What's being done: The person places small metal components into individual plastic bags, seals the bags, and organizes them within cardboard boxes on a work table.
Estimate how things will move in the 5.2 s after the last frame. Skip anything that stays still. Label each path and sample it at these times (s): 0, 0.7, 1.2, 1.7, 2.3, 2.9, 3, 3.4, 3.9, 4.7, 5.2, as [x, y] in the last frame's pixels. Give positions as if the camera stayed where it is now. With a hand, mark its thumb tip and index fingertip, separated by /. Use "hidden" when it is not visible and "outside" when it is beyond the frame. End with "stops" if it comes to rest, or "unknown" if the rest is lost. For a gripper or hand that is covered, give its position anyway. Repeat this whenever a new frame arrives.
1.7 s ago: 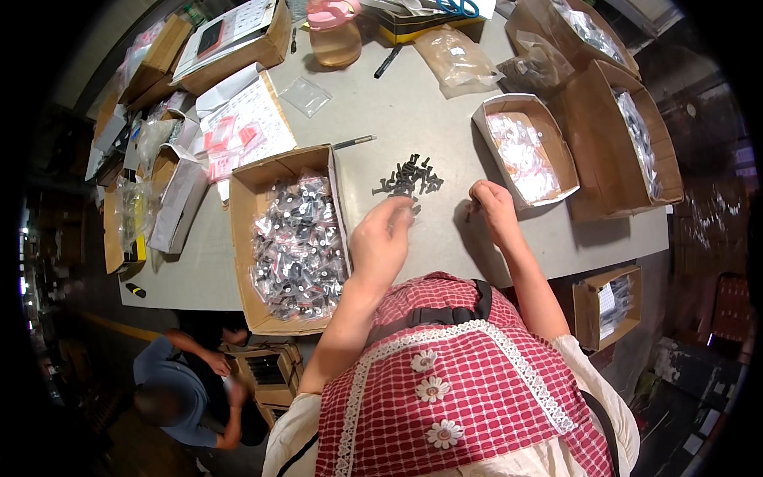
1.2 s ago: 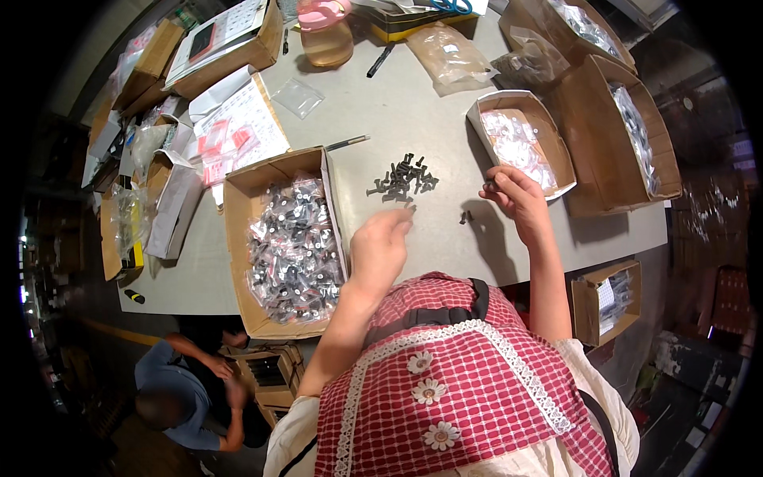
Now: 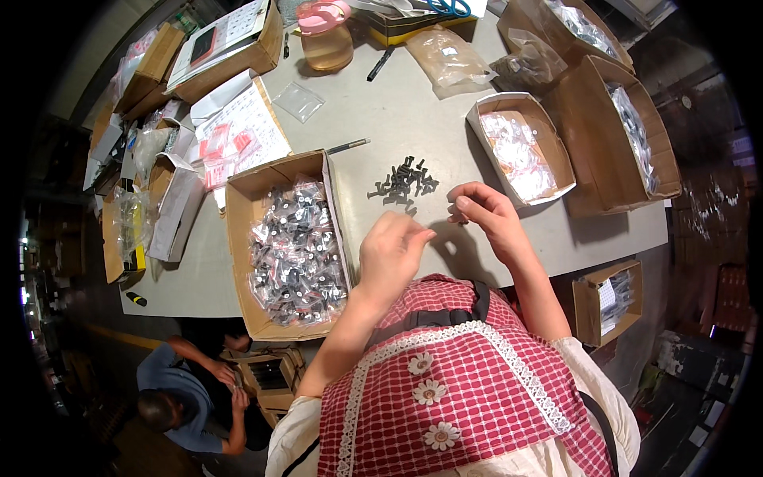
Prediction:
small clear plastic bag: [423, 229] [422, 234] [420, 231] [417, 230] [418, 231] [419, 229] [419, 229] [423, 231] [427, 227] [312, 194] hidden
few small black screws: [457, 209] [431, 231] hidden hidden hidden hidden hidden hidden hidden hidden hidden
left hand: [429, 235]/[417, 232] [425, 237]/[426, 209] [434, 235]/[420, 200] [421, 235]/[416, 203] [411, 238]/[414, 201] [409, 243]/[417, 202] [410, 241]/[417, 201] [412, 238]/[418, 203] [418, 225]/[416, 219] [299, 203]/[303, 192] [372, 203]/[377, 192]
right hand: [460, 200]/[450, 197] [441, 237]/[423, 222] [457, 230]/[460, 207] [434, 216]/[434, 207] [435, 242]/[416, 228] [435, 244]/[420, 230] [435, 243]/[421, 228] [443, 240]/[441, 226] [440, 226]/[440, 216] [501, 154]/[503, 151] [519, 152]/[523, 155]

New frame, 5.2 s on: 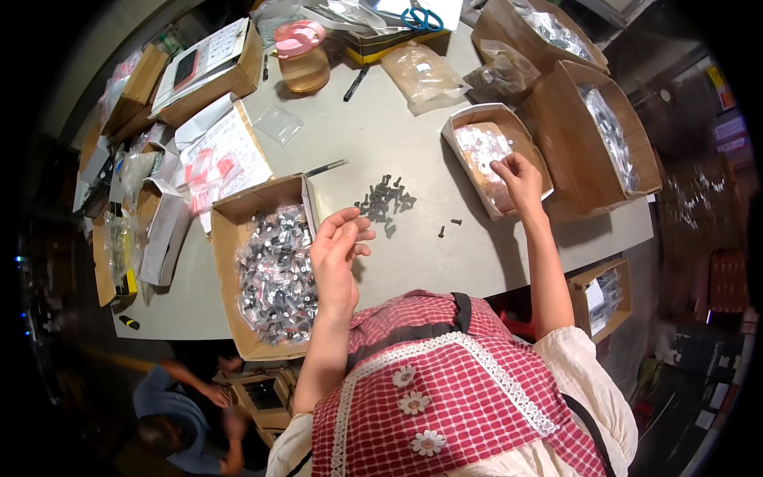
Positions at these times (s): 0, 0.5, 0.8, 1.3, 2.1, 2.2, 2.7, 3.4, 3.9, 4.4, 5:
small clear plastic bag: [497, 165] [416, 248] [413, 254] [394, 249] [403, 246] [403, 249] [404, 252] [402, 242] [406, 247] [413, 260] [415, 256]
left hand: [351, 223]/[356, 212] [417, 264]/[415, 230] [412, 260]/[412, 248] [392, 247]/[391, 244] [395, 246]/[396, 243] [397, 248]/[395, 247] [404, 242]/[400, 242] [398, 245]/[391, 251] [400, 252]/[400, 227] [404, 254]/[402, 225] [406, 250]/[403, 248]
right hand: [496, 163]/[500, 165] [419, 259]/[422, 254] [424, 255]/[423, 247] [464, 223]/[465, 219] [449, 233]/[444, 222] [450, 231]/[445, 221] [438, 236]/[439, 231] [441, 241]/[440, 233] [415, 248]/[411, 232] [422, 258]/[419, 248] [415, 260]/[425, 259]

